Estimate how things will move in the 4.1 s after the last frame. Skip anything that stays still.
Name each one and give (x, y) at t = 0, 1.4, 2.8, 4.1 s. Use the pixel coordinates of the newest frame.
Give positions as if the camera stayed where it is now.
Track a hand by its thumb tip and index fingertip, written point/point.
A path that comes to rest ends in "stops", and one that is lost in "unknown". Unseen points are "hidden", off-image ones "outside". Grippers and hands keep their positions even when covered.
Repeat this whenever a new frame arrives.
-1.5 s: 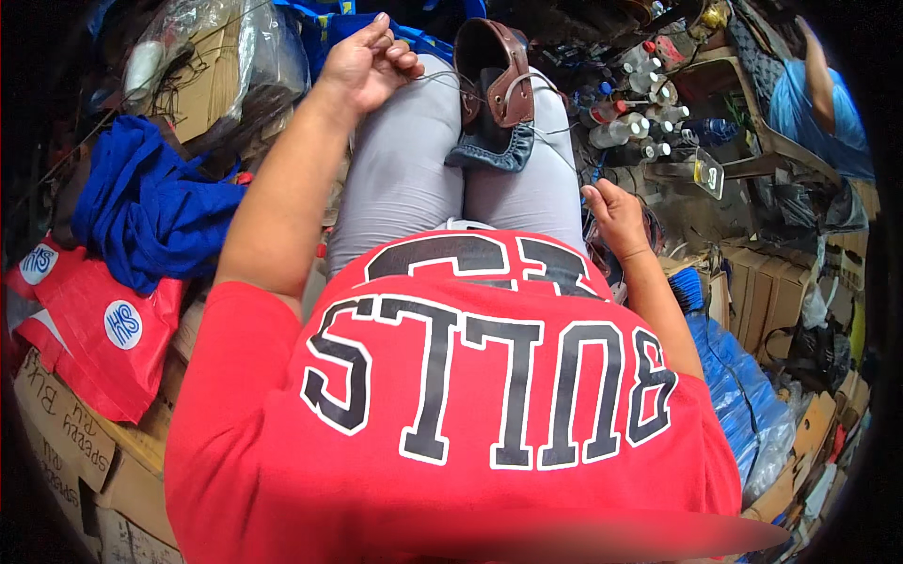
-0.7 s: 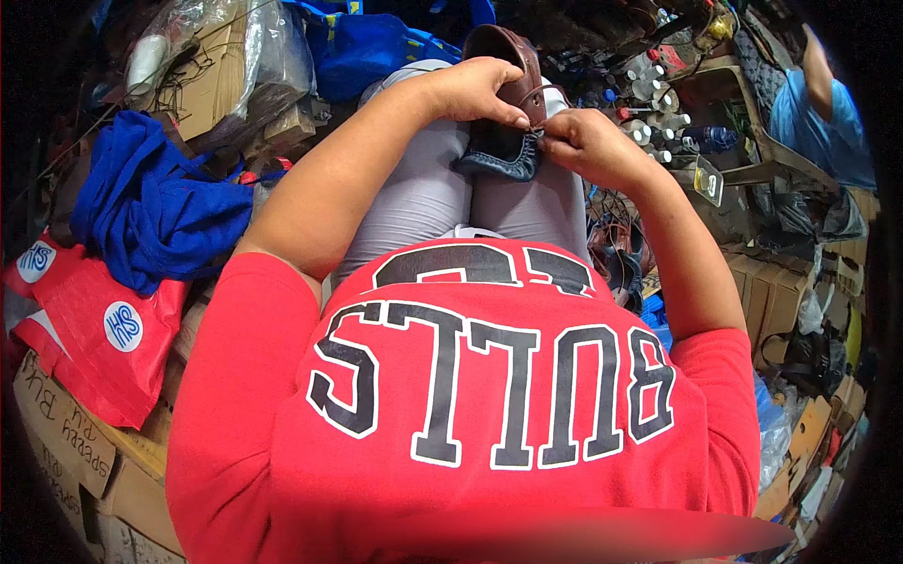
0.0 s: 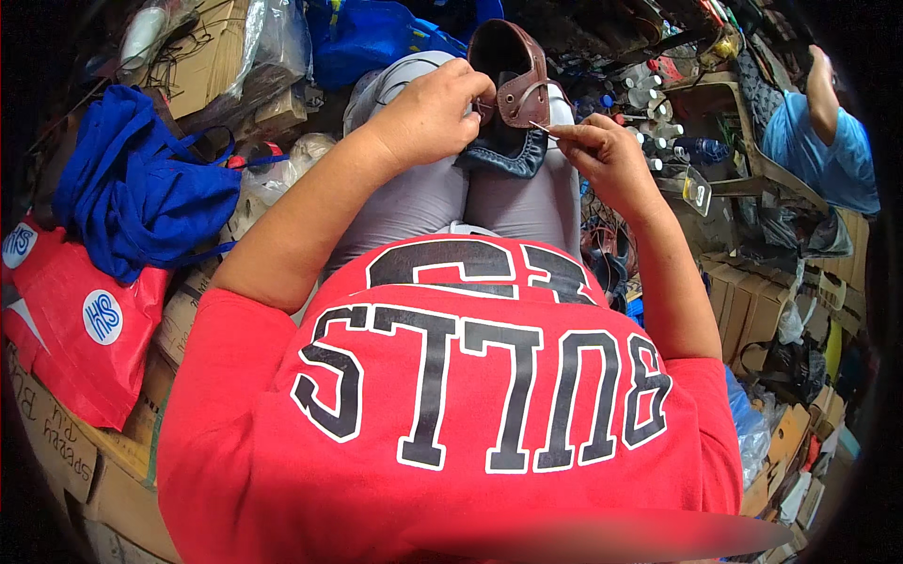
sewing needle with dark thread: (488, 106) (521, 119) hidden (523, 121)
left hand: (472, 117)/(485, 98) (491, 112)/(507, 110) (483, 110)/(504, 112) (490, 116)/(506, 113)
right hand: (565, 148)/(553, 131) (563, 144)/(543, 90) (553, 141)/(541, 124) (572, 144)/(557, 103)

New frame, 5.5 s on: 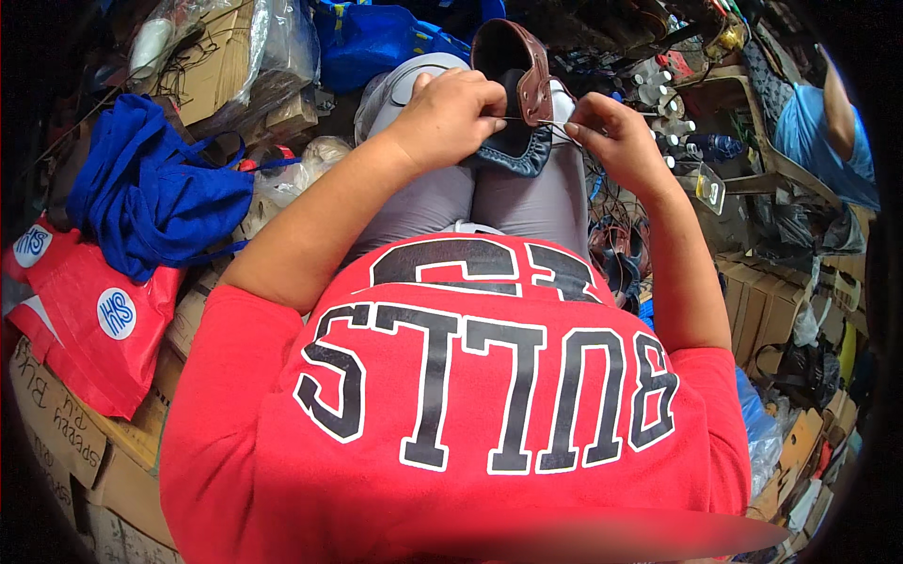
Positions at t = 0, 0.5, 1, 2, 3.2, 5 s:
brown and navy leather shoe: (512, 99) (509, 97) (509, 97) (509, 97) (580, 118) (416, 125)
left hand: (499, 123)/(492, 114) (362, 108)/(370, 107) (377, 143)/(375, 132) (376, 146)/(359, 160) (578, 70)/(613, 15) (383, 70)/(395, 67)
right hand: (567, 131)/(569, 124) (627, 147)/(631, 145) (614, 168)/(609, 158) (583, 126)/(608, 144) (580, 82)/(599, 61) (728, 50)/(718, 25)

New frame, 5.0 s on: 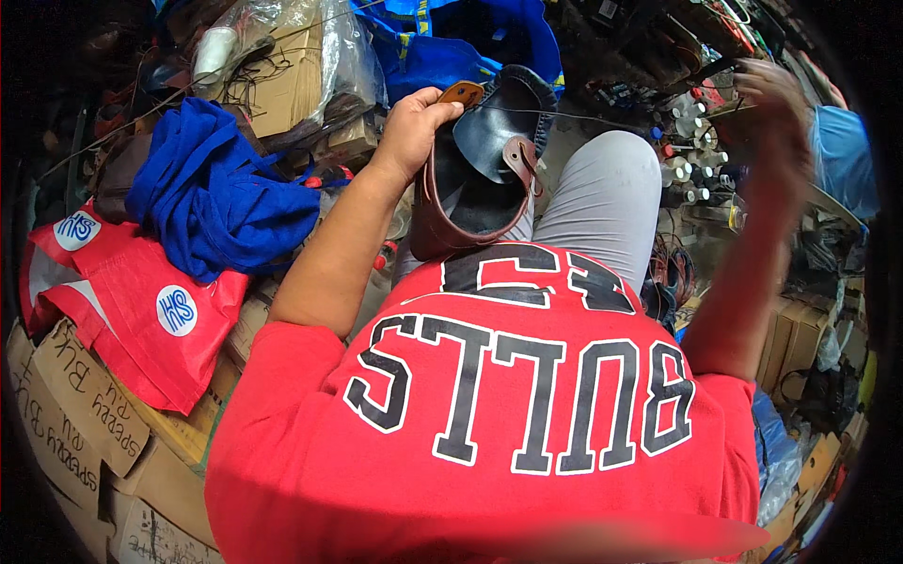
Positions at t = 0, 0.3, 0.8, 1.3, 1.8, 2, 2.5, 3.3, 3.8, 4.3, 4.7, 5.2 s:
left hand: (451, 107)/(461, 105) (453, 108)/(459, 112) (454, 106)/(460, 111) (451, 108)/(458, 106) (475, 125)/(477, 112) (476, 119)/(477, 109) (478, 113)/(481, 106) (478, 110)/(478, 103) (475, 107)/(477, 103) (481, 113)/(474, 105) (489, 124)/(478, 105) (491, 122)/(488, 113)
right hand: (749, 98)/(741, 77) (501, 132)/(495, 116) (494, 132)/(489, 119) (496, 129)/(475, 103) (514, 136)/(495, 125) (518, 139)/(502, 129) (527, 128)/(512, 119) (514, 124)/(512, 118) (509, 121)/(507, 117) (511, 120)/(503, 105) (523, 132)/(503, 123) (534, 132)/(516, 120)

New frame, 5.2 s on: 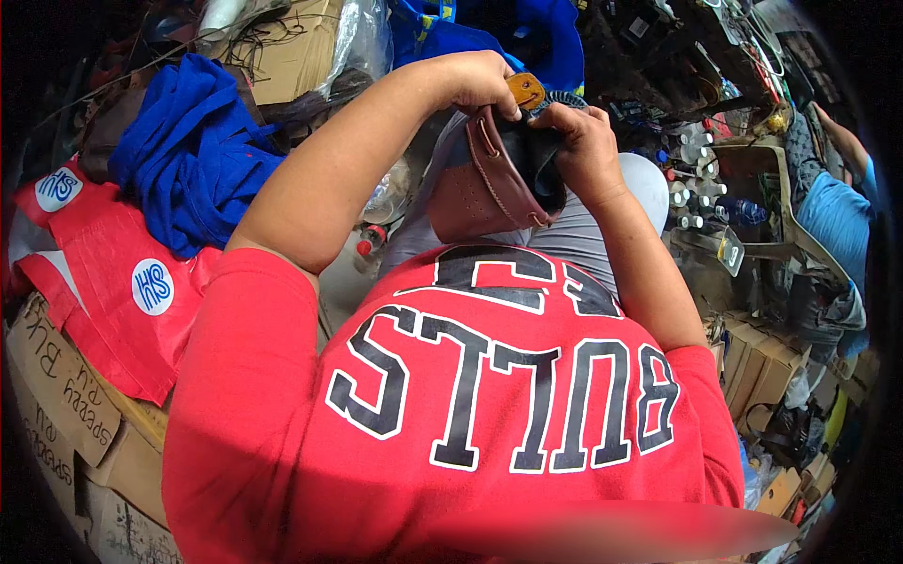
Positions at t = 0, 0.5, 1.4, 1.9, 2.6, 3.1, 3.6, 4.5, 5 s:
brown and navy leather shoe: (499, 164) (497, 162) (492, 163) (499, 166) (499, 167) (495, 167) (505, 169) (559, 125) (561, 125)
left hand: (512, 122)/(510, 111) (515, 114)/(512, 104) (511, 116)/(510, 105) (515, 123)/(507, 97) (508, 114)/(512, 108) (515, 113)/(517, 111) (522, 122)/(520, 114) (538, 136)/(565, 118) (533, 132)/(556, 106)
right hand: (555, 140)/(540, 125) (548, 137)/(544, 121) (540, 121)/(537, 117) (542, 133)/(541, 128) (544, 135)/(522, 113) (552, 147)/(535, 133) (549, 135)/(549, 127) (570, 128)/(562, 113) (567, 126)/(557, 111)

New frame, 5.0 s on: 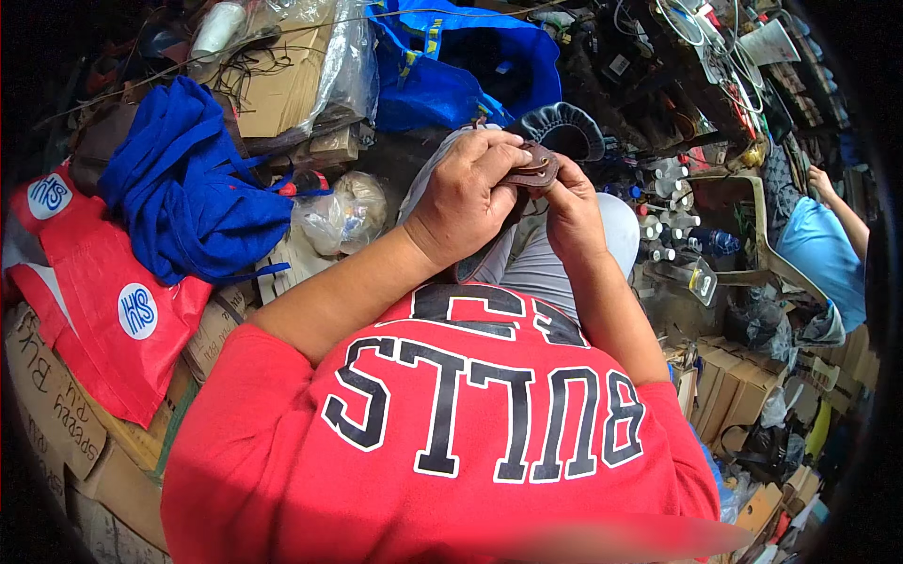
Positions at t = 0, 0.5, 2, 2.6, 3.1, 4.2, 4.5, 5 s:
brown and navy leather shoe: (531, 172) (528, 171) (464, 208) (464, 192) (465, 203) (484, 219) (502, 156) (525, 165)
left hand: (503, 179)/(526, 156) (498, 181)/(520, 162) (472, 162)/(478, 156) (477, 156)/(489, 153) (481, 165)/(495, 156) (493, 172)/(489, 160) (487, 136)/(498, 122) (502, 156)/(523, 145)
right hand: (537, 171)/(529, 157) (534, 174)/(532, 155) (507, 178)/(501, 152) (527, 177)/(510, 171) (525, 186)/(511, 179) (516, 174)/(518, 163) (522, 156)/(525, 148) (544, 160)/(548, 142)

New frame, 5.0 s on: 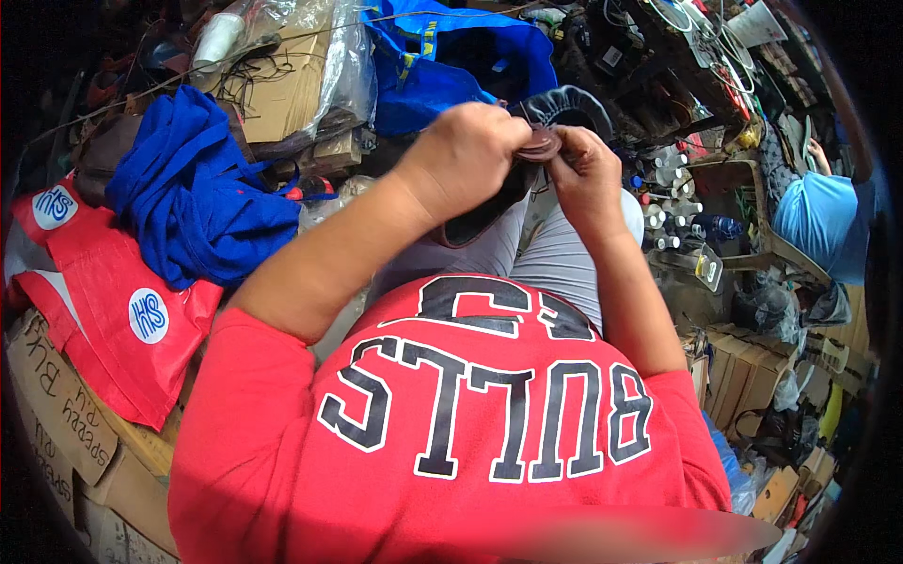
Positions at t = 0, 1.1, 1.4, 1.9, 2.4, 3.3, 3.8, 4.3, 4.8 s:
brown and navy leather shoe: (525, 155) (464, 153) (462, 152) (460, 155) (463, 158) (465, 154) (462, 155) (443, 145) (441, 170)
left hand: (502, 147)/(522, 135) (494, 149)/(477, 118) (494, 151)/(486, 145) (496, 154)/(483, 143) (482, 164)/(502, 148) (472, 134)/(490, 107) (495, 170)/(499, 143) (470, 143)/(484, 141) (468, 171)/(470, 163)
right hand: (543, 149)/(546, 132) (547, 185)/(532, 179) (525, 178)/(515, 175) (550, 198)/(537, 194) (532, 189)/(521, 186) (524, 177)/(521, 174) (536, 186)/(515, 182) (558, 227)/(551, 228) (607, 124)/(585, 126)

